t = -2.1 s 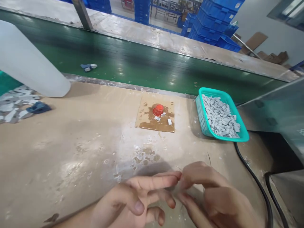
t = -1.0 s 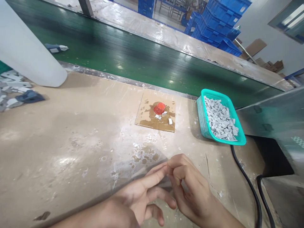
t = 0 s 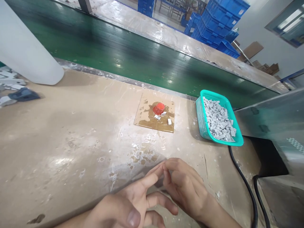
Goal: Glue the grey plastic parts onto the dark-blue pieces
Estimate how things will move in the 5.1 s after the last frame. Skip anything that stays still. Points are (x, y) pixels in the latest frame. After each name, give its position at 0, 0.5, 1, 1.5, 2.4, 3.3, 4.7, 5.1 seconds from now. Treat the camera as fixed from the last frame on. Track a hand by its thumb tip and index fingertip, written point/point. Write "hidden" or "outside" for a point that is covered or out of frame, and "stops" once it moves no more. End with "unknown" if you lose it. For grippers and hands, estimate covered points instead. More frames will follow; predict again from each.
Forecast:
left hand: outside/(175, 173) (133, 172)/(167, 168) (135, 176)/(169, 177) (133, 178)/(168, 173) (131, 178)/(166, 169) (152, 178)/(158, 164) (147, 179)/(159, 168) (144, 162)/(151, 156)
right hand: (167, 180)/(167, 191) (178, 173)/(187, 185) (178, 182)/(182, 200) (172, 177)/(171, 187) (171, 171)/(173, 183) (182, 196)/(149, 169) unknown

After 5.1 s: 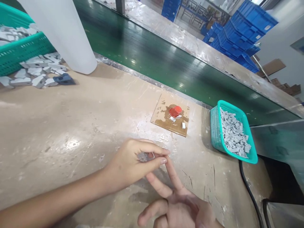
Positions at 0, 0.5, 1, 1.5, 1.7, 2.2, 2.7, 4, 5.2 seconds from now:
left hand: (164, 158)/(170, 155) (164, 159)/(173, 162) (161, 160)/(172, 162) (166, 163)/(175, 157) (169, 178)/(174, 172) (171, 184)/(179, 190) (171, 189)/(182, 196) (173, 208)/(170, 189) (174, 176)/(167, 156)
right hand: outside/(160, 160) (209, 184)/(150, 162) (209, 184)/(148, 162) (212, 179)/(168, 162) (212, 178)/(179, 163) (189, 198)/(181, 179) (178, 197)/(191, 185) (181, 215)/(164, 205) (175, 186)/(166, 190)

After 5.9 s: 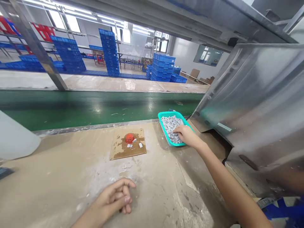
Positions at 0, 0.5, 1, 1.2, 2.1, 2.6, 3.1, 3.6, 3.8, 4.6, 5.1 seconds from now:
dark-blue piece with grey tip: (169, 111) (169, 111) (169, 111) (169, 111) (93, 133) (99, 129) (103, 125) (105, 127) (105, 126) (110, 126) (122, 132)
small grey plastic part: hidden hidden hidden hidden (146, 127) (130, 134) (130, 136) (129, 135) (128, 132) (128, 133) (121, 129)
left hand: (133, 194)/(136, 190) (132, 191)/(133, 186) (145, 113)/(150, 109) (156, 111)/(160, 108) (102, 130)/(105, 125) (107, 125)/(111, 125) (107, 127)/(108, 121) (109, 126)/(111, 123) (108, 126)/(109, 123) (107, 126)/(109, 121) (118, 133)/(119, 129)
right hand: (180, 133)/(172, 134) (178, 131)/(172, 131) (171, 124)/(168, 123) (172, 125)/(168, 123) (149, 128)/(145, 128) (134, 134)/(131, 137) (133, 135)/(130, 139) (132, 133)/(130, 138) (132, 132)/(129, 138) (132, 132)/(128, 136) (126, 131)/(122, 130)

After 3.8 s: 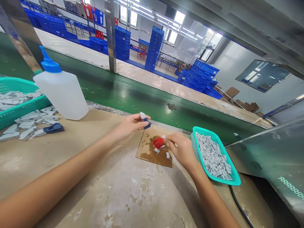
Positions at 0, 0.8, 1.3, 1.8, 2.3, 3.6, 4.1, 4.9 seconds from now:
dark-blue piece with grey tip: (145, 122) (146, 121) (153, 133) (153, 134) (145, 134) (108, 99) stops
dark-blue piece with grey tip: (236, 134) (236, 134) (236, 134) (236, 134) (236, 134) (236, 134) (227, 126) (178, 126)
left hand: (149, 123)/(150, 119) (149, 122)/(151, 118) (159, 136)/(160, 132) (161, 137)/(161, 132) (158, 133)/(160, 128) (169, 112)/(173, 104) (196, 123)/(194, 121) (152, 125)/(155, 123)
right hand: (168, 139)/(163, 143) (168, 138)/(162, 141) (169, 138)/(165, 136) (167, 139)/(161, 137) (164, 142)/(156, 136) (202, 138)/(198, 136) (202, 137)/(204, 138) (184, 138)/(181, 130)

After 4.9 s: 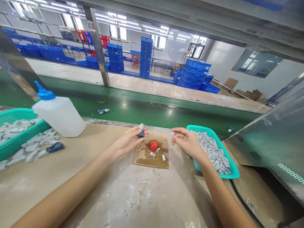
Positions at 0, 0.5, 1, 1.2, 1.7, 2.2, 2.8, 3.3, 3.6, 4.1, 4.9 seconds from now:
dark-blue piece with grey tip: (141, 132) (138, 129) (141, 130) (143, 131) (147, 133) (152, 138) (139, 131) (123, 120) (116, 116) stops
dark-blue piece with grey tip: (230, 129) (230, 129) (230, 129) (230, 129) (230, 129) (230, 129) (230, 129) (230, 129) (230, 129) (183, 114) (136, 116)
small grey plastic part: (173, 133) (156, 143) (155, 144) (155, 142) (154, 142) (153, 138) hidden hidden hidden hidden hidden
small grey plastic part: hidden hidden hidden hidden hidden hidden hidden hidden hidden (197, 133) (160, 141)
left hand: (142, 131)/(145, 128) (143, 131)/(144, 126) (143, 132)/(143, 128) (144, 132)/(144, 129) (148, 137)/(149, 133) (151, 141)/(153, 137) (147, 131)/(145, 123) (143, 118)/(142, 109) (179, 123)/(182, 118) (173, 118)/(173, 116) (145, 118)/(143, 119)
right hand: (174, 138)/(170, 132) (158, 144)/(154, 143) (158, 146)/(155, 148) (158, 144)/(154, 146) (158, 143)/(155, 145) (157, 141)/(153, 140) (172, 134)/(167, 125) (200, 144)/(196, 142) (202, 134)/(195, 133) (198, 133)/(194, 133) (163, 142)/(161, 145)

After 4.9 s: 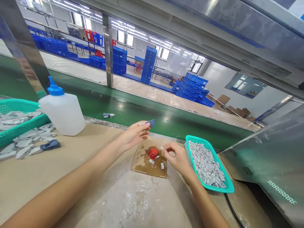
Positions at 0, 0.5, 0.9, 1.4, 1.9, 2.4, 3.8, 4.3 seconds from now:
dark-blue piece with grey tip: (150, 124) (147, 130) (147, 127) (150, 129) (156, 138) (159, 141) (158, 120) (158, 120)
small grey plastic part: (162, 148) (157, 151) (157, 150) (156, 150) (165, 141) (163, 142) hidden hidden
left hand: (151, 125)/(149, 126) (153, 128)/(145, 131) (153, 129)/(151, 128) (153, 131)/(154, 128) (160, 141)/(160, 139) (163, 145)/(164, 141) (189, 126)/(194, 123) (208, 137)/(207, 135)
right hand: (165, 150)/(163, 152) (161, 152)/(157, 155) (160, 152)/(157, 155) (161, 152)/(156, 154) (168, 146)/(164, 143) (167, 147)/(163, 146) (199, 147)/(193, 145) (198, 151)/(192, 147)

